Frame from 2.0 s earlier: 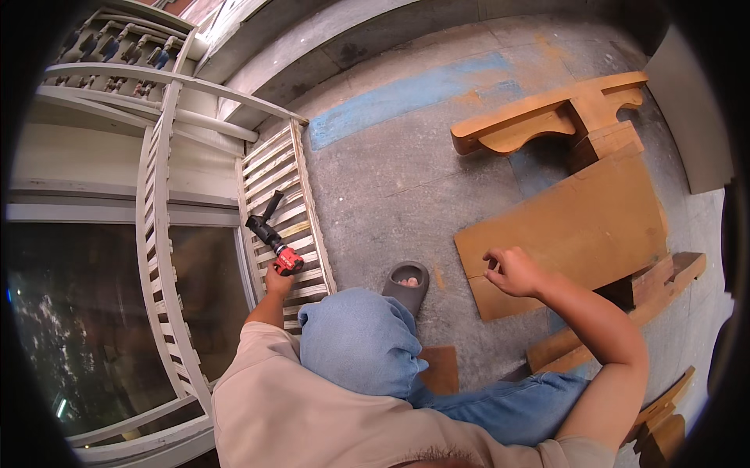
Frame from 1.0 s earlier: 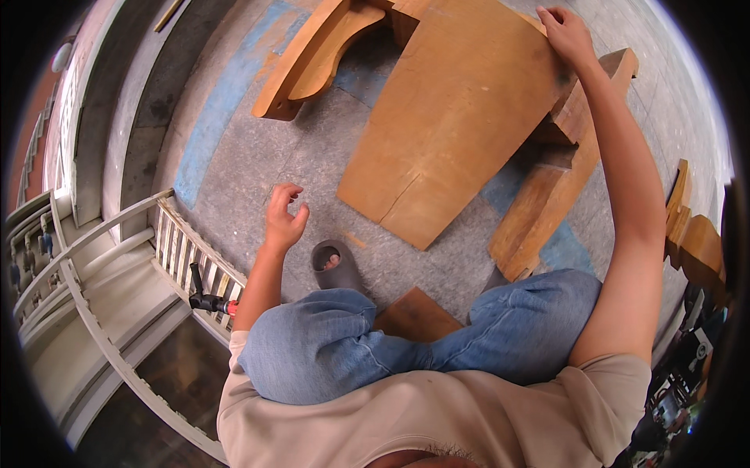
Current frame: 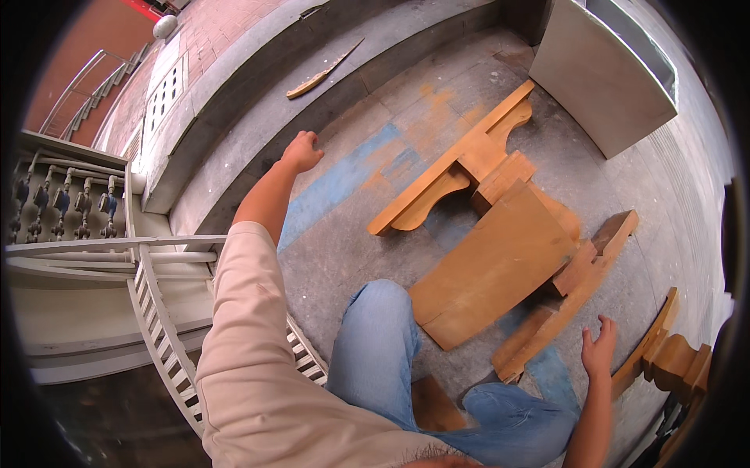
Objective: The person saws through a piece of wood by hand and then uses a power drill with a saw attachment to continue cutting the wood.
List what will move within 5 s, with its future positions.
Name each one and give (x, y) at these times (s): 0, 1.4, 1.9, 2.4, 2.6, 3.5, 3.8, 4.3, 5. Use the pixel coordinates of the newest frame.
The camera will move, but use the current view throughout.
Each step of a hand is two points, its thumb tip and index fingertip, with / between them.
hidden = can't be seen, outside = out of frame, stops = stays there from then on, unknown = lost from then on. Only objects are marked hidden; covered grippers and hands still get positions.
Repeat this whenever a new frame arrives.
brown wooden panel: (495, 267) (501, 273) (508, 224) (411, 89) (342, 79) (396, 155) (423, 181) (425, 186) (423, 172)
hand saw with wooden handle: (326, 71) (322, 82) (325, 152) (270, 93) (223, 105) (277, 129) (327, 120) (363, 106) (379, 89)
left hand: (320, 154)/(315, 142) (315, 104)/(308, 108) (324, 185)/(319, 182) (266, 144)/(262, 146) (224, 150)/(221, 154) (270, 189)/(270, 191) (302, 173)/(302, 176) (334, 153)/(333, 157) (351, 126)/(349, 131)
right hand: (587, 332)/(599, 320) (543, 299)/(523, 304) (560, 242)/(535, 262) (484, 64)/(473, 102) (382, 34)/(391, 69) (451, 115)/(448, 157) (476, 155)/(473, 191) (450, 164)/(458, 185) (454, 170)/(460, 189)

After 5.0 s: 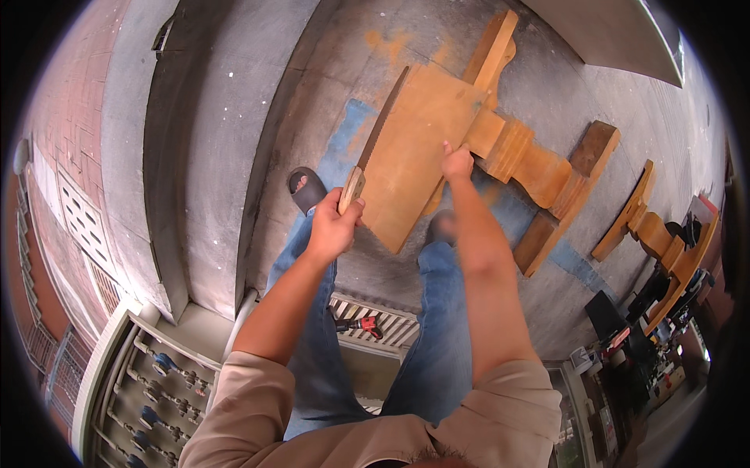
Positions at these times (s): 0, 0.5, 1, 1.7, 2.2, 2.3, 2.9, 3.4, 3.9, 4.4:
brown wooden panel: (416, 152) (418, 157) (454, 188) (547, 235) (522, 255) (505, 253) (509, 229) (490, 191) (481, 196) (486, 196)
hand saw with wooden handle: (370, 145) (348, 145) (365, 268) (394, 327) (409, 343) (401, 346) (542, 208) (515, 147) (464, 232) (464, 229)
left hand: (361, 200)/(360, 202) (338, 213)/(334, 216) (396, 343)/(389, 339) (422, 359)/(420, 353) (424, 334)/(425, 318) (419, 339)/(415, 323) (536, 243)/(524, 225) (508, 176)/(496, 172) (455, 269)/(452, 270) (451, 264)/(448, 266)
right hand: (447, 140)/(456, 152) (441, 163)/(444, 156) (502, 230)/(498, 218) (580, 271)/(582, 259) (565, 310)/(565, 294) (552, 309)/(551, 295) (479, 304)/(476, 304) (544, 170)/(556, 152) (545, 161)/(540, 167) (544, 160)/(542, 158)

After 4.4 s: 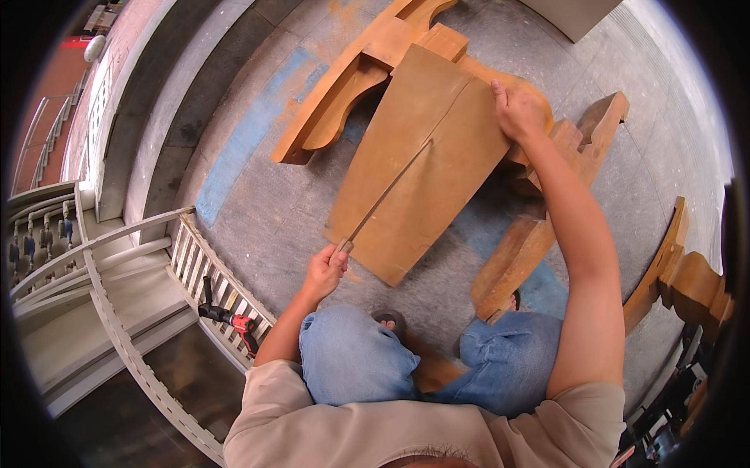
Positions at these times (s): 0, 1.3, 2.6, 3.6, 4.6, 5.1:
brown wooden panel: (420, 161) (411, 163) (407, 169) stops
left hand: (344, 251)/(345, 262) (349, 251)/(346, 259) (362, 255)/(360, 262) (356, 263)/(354, 270) stops

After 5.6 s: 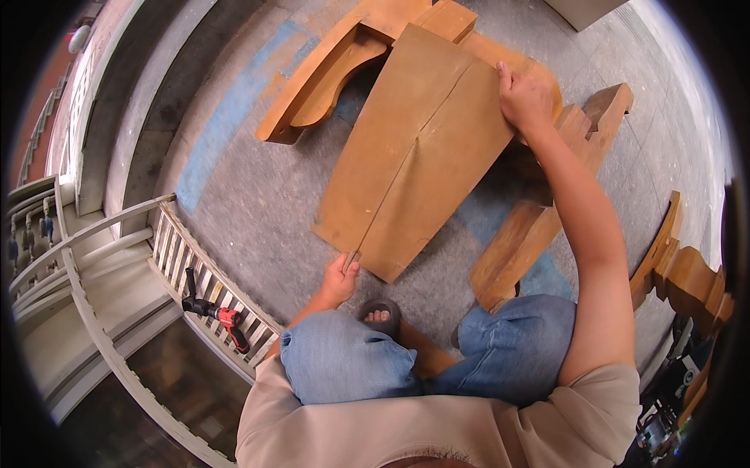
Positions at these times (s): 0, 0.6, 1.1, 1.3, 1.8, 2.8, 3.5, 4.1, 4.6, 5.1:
hand saw with wooden handle: (379, 208) (390, 185) (383, 188) (379, 192) (383, 204) (379, 222) (379, 214) (390, 200) (388, 199) (380, 223)
left hand: (357, 260)/(358, 266) (365, 241)/(363, 248) (358, 239)/(356, 246) (354, 247)/(354, 254) (358, 260)/(356, 265) (361, 273)/(359, 277) (358, 266)/(359, 268) (368, 255)/(367, 262) (366, 251)/(366, 259) (360, 272)/(361, 279)

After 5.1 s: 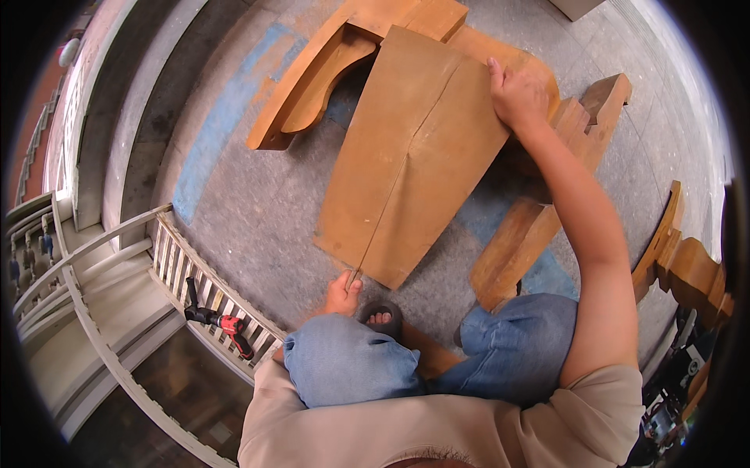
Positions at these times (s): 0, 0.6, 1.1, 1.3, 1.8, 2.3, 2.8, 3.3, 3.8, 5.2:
brown wooden panel: (410, 153) (410, 153) (410, 153) (410, 153) (410, 153) (410, 153) (410, 153) (421, 149) (414, 154) (390, 164)
hand saw with wooden handle: (377, 225) (385, 199) (378, 192) (378, 196) (377, 189) (385, 188) (392, 170) (398, 165) (408, 179) (380, 210)
left hand: (359, 275)/(360, 282) (365, 253)/(364, 258) (357, 239)/(352, 255) (351, 253)/(343, 271) (349, 236)/(349, 260) (363, 228)/(358, 255) (382, 203)/(372, 224) (388, 197)/(371, 216) (398, 214)/(384, 235) (373, 248)/(368, 271)
right hand: (489, 62)/(504, 86) (490, 61)/(505, 86) (489, 62)/(505, 85) (489, 63)/(504, 89) (488, 61)/(505, 85) (489, 62)/(506, 83) (492, 60)/(509, 81) (513, 72)/(520, 95) (510, 60)/(517, 77) (438, 48)/(470, 60)

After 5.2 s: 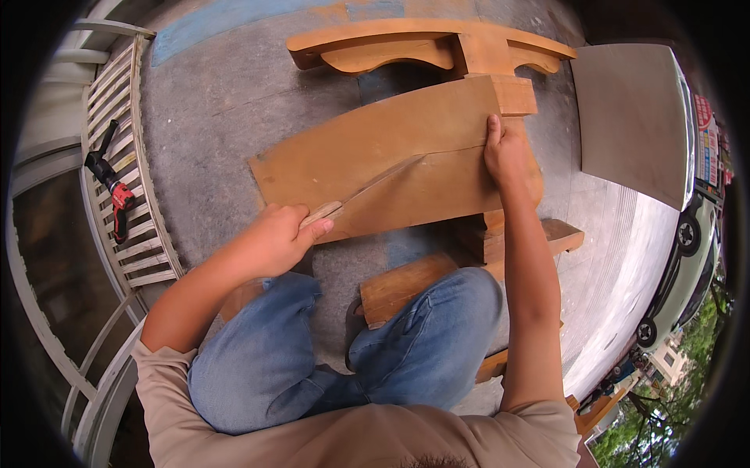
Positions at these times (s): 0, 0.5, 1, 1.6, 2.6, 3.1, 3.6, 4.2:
hand saw with wooden handle: (357, 193) (372, 178) (381, 177) (375, 179) (365, 186) (388, 174) (373, 185) (382, 175)
left hand: (333, 220)/(305, 234) (351, 201)/(326, 218) (358, 195)/(328, 215) (356, 201)/(327, 217) (349, 209)/(324, 222) (370, 194)/(339, 212) (356, 206)/(326, 222) (361, 198)/(332, 220)
right hand: (491, 113)/(497, 138) (493, 114)/(496, 134) (493, 115)/(497, 134) (496, 116)/(493, 135) (504, 118)/(500, 132) stops

